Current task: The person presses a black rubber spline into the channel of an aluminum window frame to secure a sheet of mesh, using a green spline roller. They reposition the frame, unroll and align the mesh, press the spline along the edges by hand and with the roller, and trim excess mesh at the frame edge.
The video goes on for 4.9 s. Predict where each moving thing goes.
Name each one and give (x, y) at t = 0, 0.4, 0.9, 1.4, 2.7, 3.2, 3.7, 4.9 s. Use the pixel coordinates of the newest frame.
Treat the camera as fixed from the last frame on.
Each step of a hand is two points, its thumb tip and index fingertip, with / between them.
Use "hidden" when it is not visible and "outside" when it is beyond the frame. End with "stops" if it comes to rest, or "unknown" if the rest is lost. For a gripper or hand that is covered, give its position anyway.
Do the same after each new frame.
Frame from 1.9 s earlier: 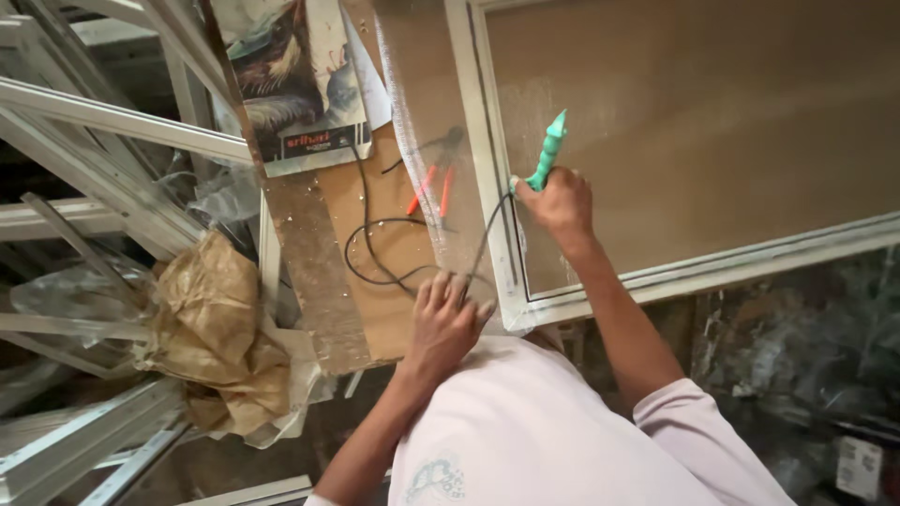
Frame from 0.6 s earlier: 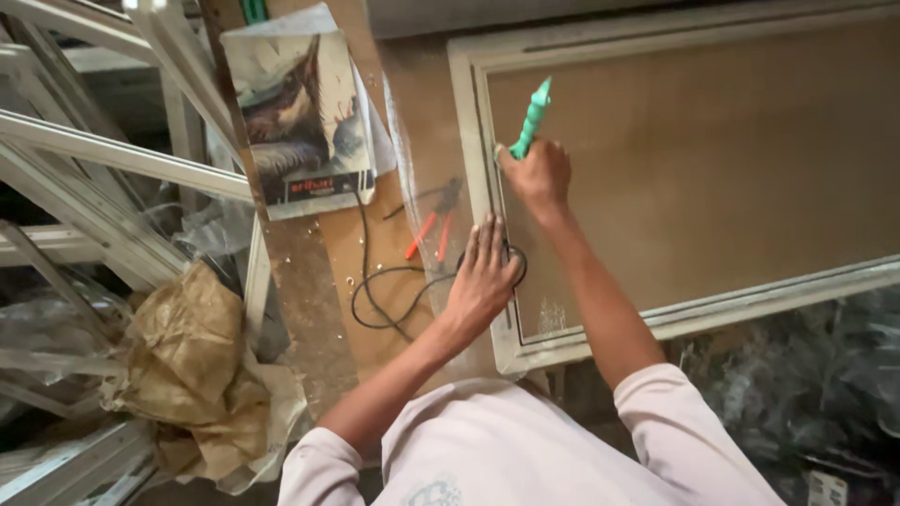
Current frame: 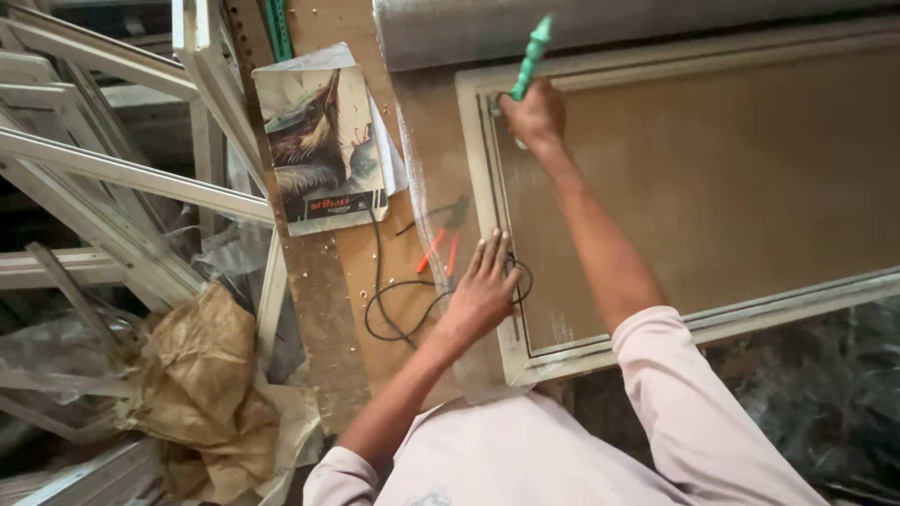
green spline roller: (527, 67) (572, 290) (539, 295) (534, 299) (535, 286) (537, 289) (728, 377) (772, 378)
long black rubber spline: (422, 288) (431, 249) (448, 159) (453, 161) (414, 169) (400, 167) (407, 174) (406, 144)
left hand: (515, 306)/(510, 277) (405, 209)/(419, 230) (471, 94)/(433, 92) (468, 171)/(459, 179) (415, 167)/(403, 176) (407, 160)/(394, 164) (431, 151)/(440, 154) (429, 111)/(435, 109)
right hand: (496, 92)/(512, 107) (539, 286)/(547, 284) (519, 299)/(536, 309) (519, 299)/(536, 313) (517, 292)/(537, 304) (516, 293)/(536, 307) (714, 332)/(714, 340) (787, 332)/(770, 325)

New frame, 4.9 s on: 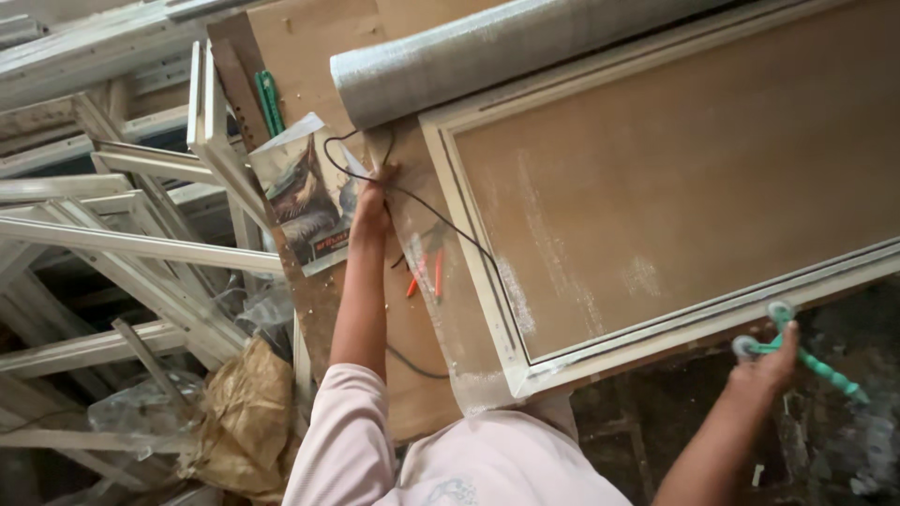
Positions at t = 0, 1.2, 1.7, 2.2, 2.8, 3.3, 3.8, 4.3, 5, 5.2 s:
green spline roller: (804, 358) (516, 283) (519, 276) (525, 279) (526, 284) (524, 279) (528, 294) (554, 341) (520, 228) (517, 228)
long black rubber spline: (382, 183) (426, 192) (442, 121) (457, 121) (455, 133) (456, 131) (451, 129) (410, 371) (480, 415) (474, 413)
notebook with bird cover: (309, 194) (293, 215) stops
left hand: (392, 150)/(400, 148) (440, 194)/(442, 204) (457, 111)/(448, 111) (459, 119)/(457, 122) (452, 125)/(449, 114) (454, 120)/(450, 110) (451, 109)/(449, 99) (398, 366)/(409, 376) (491, 461)/(485, 439) (486, 447)/(481, 433)
right hand: (808, 305)/(790, 301) (503, 289)/(522, 297) (505, 285)/(522, 294) (505, 284)/(518, 288) (504, 285)/(525, 301) (499, 275)/(513, 282) (509, 297)/(530, 311) (526, 345)/(540, 346) (500, 256)/(524, 261) (498, 252)/(520, 259)

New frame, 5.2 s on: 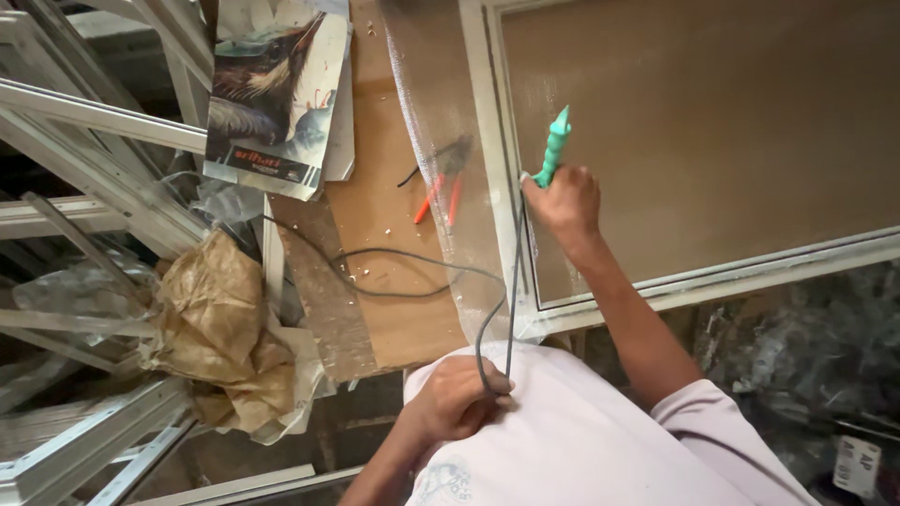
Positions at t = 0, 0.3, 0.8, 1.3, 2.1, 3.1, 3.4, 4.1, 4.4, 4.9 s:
green spline roller: (551, 150) (556, 162) (581, 198) (603, 199) (565, 241) (568, 187) (547, 177) (548, 140) (559, 157) (563, 171)
long black rubber spline: (492, 363) (472, 347) (492, 14) (414, 273) (438, 271) stops
left hand: (504, 399)/(505, 391) (480, 368)/(478, 367) outside/(489, 5) (366, 250)/(379, 260) (453, 159)/(435, 161) (459, 191)/(448, 182) (461, 200)/(449, 194) (455, 206)/(445, 198) (447, 190)/(440, 177) (430, 147)/(428, 146)
right hand: (524, 176)/(546, 186) (524, 183)/(547, 191) (540, 202)/(552, 217) (556, 192)/(560, 195) (521, 237)/(521, 234) (531, 193)/(541, 193) (522, 189)/(540, 209) (517, 153)/(538, 175) (521, 172)/(540, 184) (526, 175)/(537, 180)

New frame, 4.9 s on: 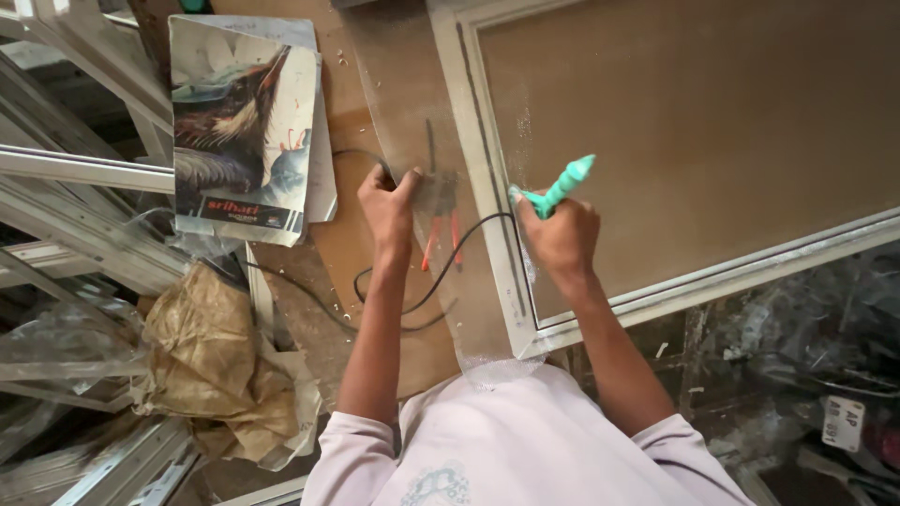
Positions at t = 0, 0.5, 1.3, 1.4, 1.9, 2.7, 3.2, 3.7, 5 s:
green spline roller: (557, 190) (549, 127) (547, 133) (550, 142) (555, 167) (556, 254) (531, 261) (534, 251) (534, 215)
long black rubber spline: (429, 292) (429, 292) (429, 292) (429, 292) (429, 292) (425, 278) (434, 223) (472, 99) (472, 51)
left hand: (414, 172)/(412, 170) (416, 174)/(410, 176) (438, 203)/(436, 206) (437, 201)/(434, 202) (434, 184)/(432, 184) (434, 277)/(418, 268) (456, 218)/(458, 217) (508, 141)/(509, 131) (497, 90)/(493, 82)
right hand: (519, 196)/(530, 199) (505, 144)/(529, 158) (509, 164)/(531, 172) (508, 165)/(527, 172) (512, 186)/(531, 195) (526, 247)/(534, 243) (516, 254)/(530, 260) (517, 244)/(524, 244) (510, 207)/(521, 216)

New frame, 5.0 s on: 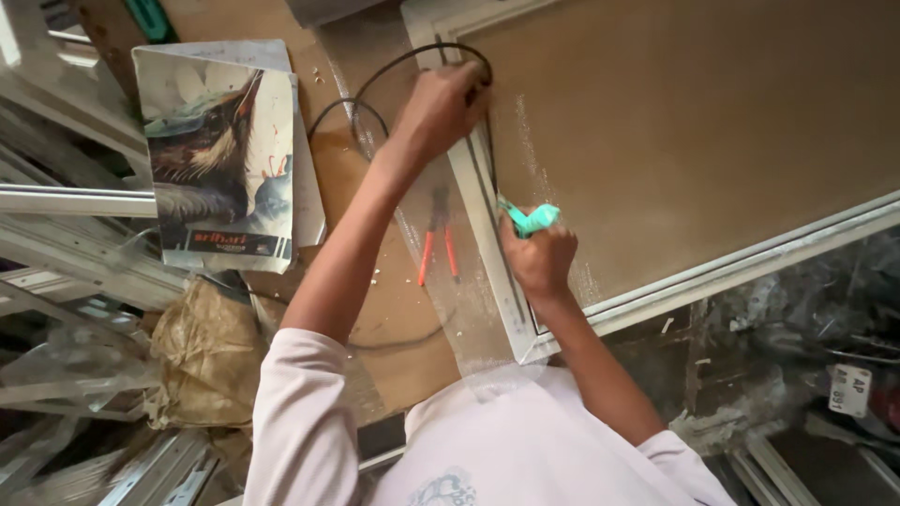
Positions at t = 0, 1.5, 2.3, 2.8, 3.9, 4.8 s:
green spline roller: (530, 219) (519, 177) (527, 216) (578, 174) (503, 30) (523, 181)
long black rubber spline: (457, 48) (460, 38) (421, 209) (387, 184) (398, 251) (469, 36)
left hand: (485, 93)/(480, 85) (486, 83)/(479, 66) (431, 222)/(429, 213) (345, 158)/(365, 188) (410, 252)/(411, 242) (495, 76)/(483, 84)
right hand: (505, 213)/(517, 221) (492, 181)/(506, 187) (503, 207)/(514, 211) (522, 173)/(528, 178) (472, 71)/(499, 83) (495, 175)/(512, 182)

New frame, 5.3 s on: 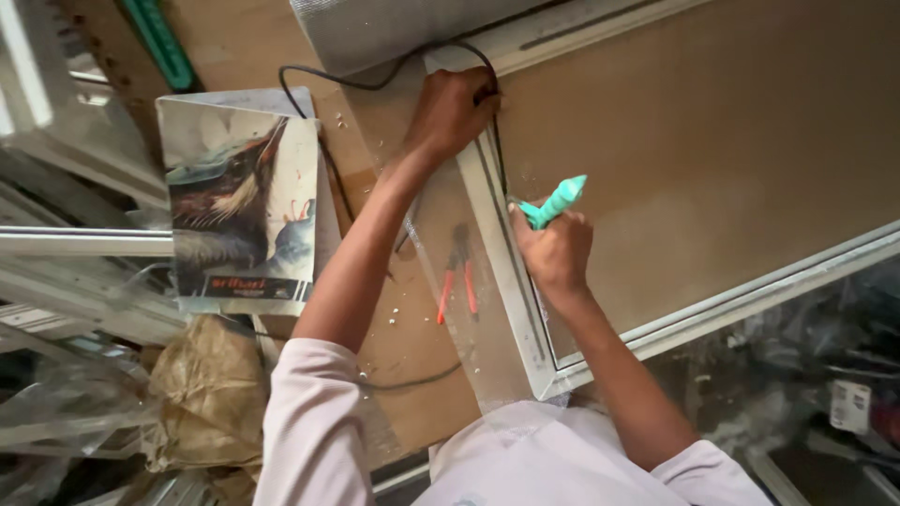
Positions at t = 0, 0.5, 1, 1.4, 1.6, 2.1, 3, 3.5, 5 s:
green spline roller: (551, 204) (548, 154) (544, 156) (531, 74) (525, 76) (527, 59) (561, 332) (677, 349) (629, 428)
long black rubber spline: (481, 59) (477, 45) (462, 33) (423, 85) (423, 85) (423, 85) (423, 85) (423, 85) hidden
white aluminum window frame: (710, 162) (710, 162) (710, 162) (710, 162) (710, 162) (710, 162) (710, 162) (791, 199) (834, 309)
sheet of wire mesh: (682, 170) (682, 170) (682, 170) (682, 170) (682, 170) (682, 170) (682, 170) (760, 204) (794, 309)
left hand: (495, 100)/(491, 92) (491, 69)/(485, 64) (494, 64)/(486, 63) (484, 117)/(457, 81) (512, 201)/(494, 156) (510, 202)/(492, 154) (484, 195)/(488, 143) (561, 389)/(548, 368) (558, 429)/(562, 424)
right hand: (514, 209)/(527, 218) (506, 171)/(522, 176) (504, 166)/(523, 178) (494, 102)/(518, 116) (488, 104)/(515, 119) (482, 84)/(511, 96) (550, 357)/(564, 357) (647, 367)/(640, 365) (609, 452)/(605, 440)

